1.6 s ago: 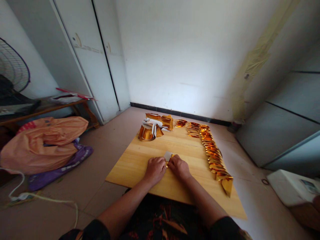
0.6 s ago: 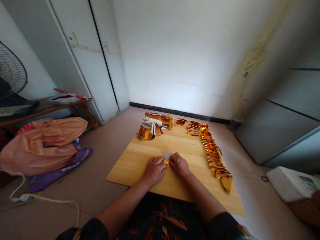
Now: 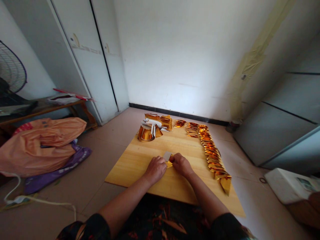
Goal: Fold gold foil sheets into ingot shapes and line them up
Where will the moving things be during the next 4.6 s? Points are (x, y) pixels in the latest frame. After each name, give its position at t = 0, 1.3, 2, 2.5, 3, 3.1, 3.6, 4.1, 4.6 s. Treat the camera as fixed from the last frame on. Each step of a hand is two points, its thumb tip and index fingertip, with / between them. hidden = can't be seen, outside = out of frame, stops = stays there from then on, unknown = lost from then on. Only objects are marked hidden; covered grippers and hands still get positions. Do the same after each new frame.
left hand: (166, 167)/(165, 170) (162, 165)/(163, 167) (163, 166)/(164, 166) (163, 166)/(164, 167) (163, 169)/(165, 167) (163, 170)/(165, 168) (164, 169)/(167, 164) (166, 168)/(167, 166) (164, 163)/(164, 164)
right hand: (174, 162)/(171, 162) (170, 167)/(169, 168) (170, 169)/(170, 166) (172, 161)/(171, 164) (171, 160)/(172, 162) (171, 160)/(172, 162) (170, 161)/(172, 161) (172, 162)/(171, 159) (171, 165)/(169, 166)

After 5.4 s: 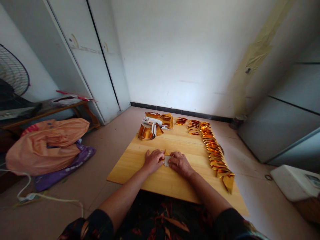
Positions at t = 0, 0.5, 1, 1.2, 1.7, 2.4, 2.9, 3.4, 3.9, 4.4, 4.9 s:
gold foil sheet: (166, 159) (166, 159) (166, 158) (166, 158) (166, 157) (166, 157) (166, 157) (165, 157) (167, 153) stops
left hand: (162, 161)/(163, 160) (163, 162)/(164, 162) (163, 162)/(164, 161) (162, 162)/(164, 161) (163, 162)/(165, 162) (163, 164)/(167, 161) (162, 161)/(166, 159) (162, 159)/(163, 159) (163, 153)/(166, 152) (161, 154)/(165, 152) (161, 152)/(164, 148)
right hand: (170, 165)/(168, 163) (170, 162)/(166, 162) (169, 159)/(168, 160) (169, 159)/(168, 160) (170, 159)/(169, 159) (171, 163)/(168, 165) (169, 162)/(169, 163) (169, 161)/(169, 161) (171, 156)/(171, 158) (173, 154)/(171, 155) (173, 153)/(173, 154)

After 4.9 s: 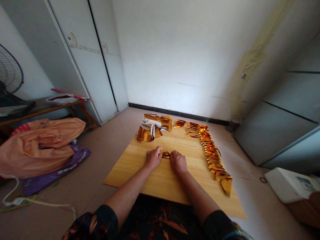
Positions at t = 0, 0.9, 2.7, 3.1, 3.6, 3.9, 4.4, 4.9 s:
right hand: (172, 155)/(171, 156) (172, 155)/(172, 156) (167, 159)/(170, 157) (178, 159)/(178, 159) (168, 157)/(167, 158) (167, 157)/(167, 158) (169, 155)/(169, 157) (169, 156)/(169, 156)

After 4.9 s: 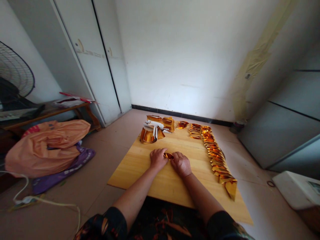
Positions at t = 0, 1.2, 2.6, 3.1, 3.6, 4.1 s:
gold foil sheet: (169, 156) (171, 158) (185, 129) (184, 128) (183, 128) (181, 127)
left hand: (167, 157)/(167, 149) (169, 159)/(169, 156) (171, 160)/(172, 154) (171, 160)/(172, 156) (170, 161)/(172, 158) (160, 149)/(161, 149)
right hand: (172, 158)/(172, 157) (173, 159)/(174, 161) (186, 130)/(185, 134) (184, 129)/(184, 132) (183, 130)/(183, 132) (172, 145)/(172, 149)

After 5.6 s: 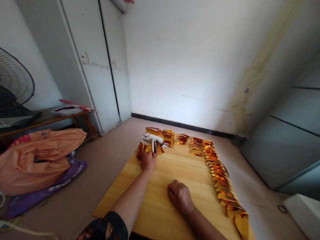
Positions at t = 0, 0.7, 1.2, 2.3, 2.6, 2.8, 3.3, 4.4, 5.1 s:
gold foil sheet: (153, 147) (153, 148) (150, 149) (171, 177) (170, 192) (169, 193) (169, 182) stops
left hand: (154, 153)/(153, 156) (153, 154)/(152, 159) (150, 154)/(152, 156) (171, 170)/(172, 166) (166, 171)/(168, 165) (166, 182)/(173, 180) (165, 185)/(171, 179) (166, 181)/(169, 181) (163, 179)/(170, 179)
right hand: (171, 188)/(170, 193) (171, 189)/(170, 193) (171, 188)/(170, 193) (176, 187)/(169, 179) (174, 207)/(167, 198) (173, 208)/(166, 198) (178, 184)/(175, 186) (176, 180)/(176, 175) (174, 183)/(175, 180)

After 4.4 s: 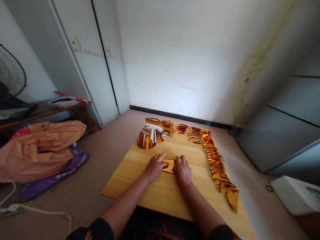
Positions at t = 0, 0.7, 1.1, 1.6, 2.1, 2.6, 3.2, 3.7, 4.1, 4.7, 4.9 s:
left hand: (167, 166)/(169, 166) (164, 164)/(170, 164) (170, 181)/(174, 172) (170, 185)/(173, 171) (170, 184)/(173, 171) (167, 185)/(172, 171) (158, 175)/(162, 171) (165, 171)/(167, 168) (168, 174)/(168, 170) (170, 166)/(169, 167) (167, 163)/(169, 157)
right hand: (176, 165)/(176, 161) (173, 168)/(175, 165) (177, 166)/(176, 165) (176, 167)/(176, 167) (175, 170)/(176, 168) (181, 170)/(177, 170) (180, 167)/(176, 171) (175, 173)/(175, 172) (177, 173)/(177, 173) (180, 167)/(178, 169) (180, 165)/(179, 163)

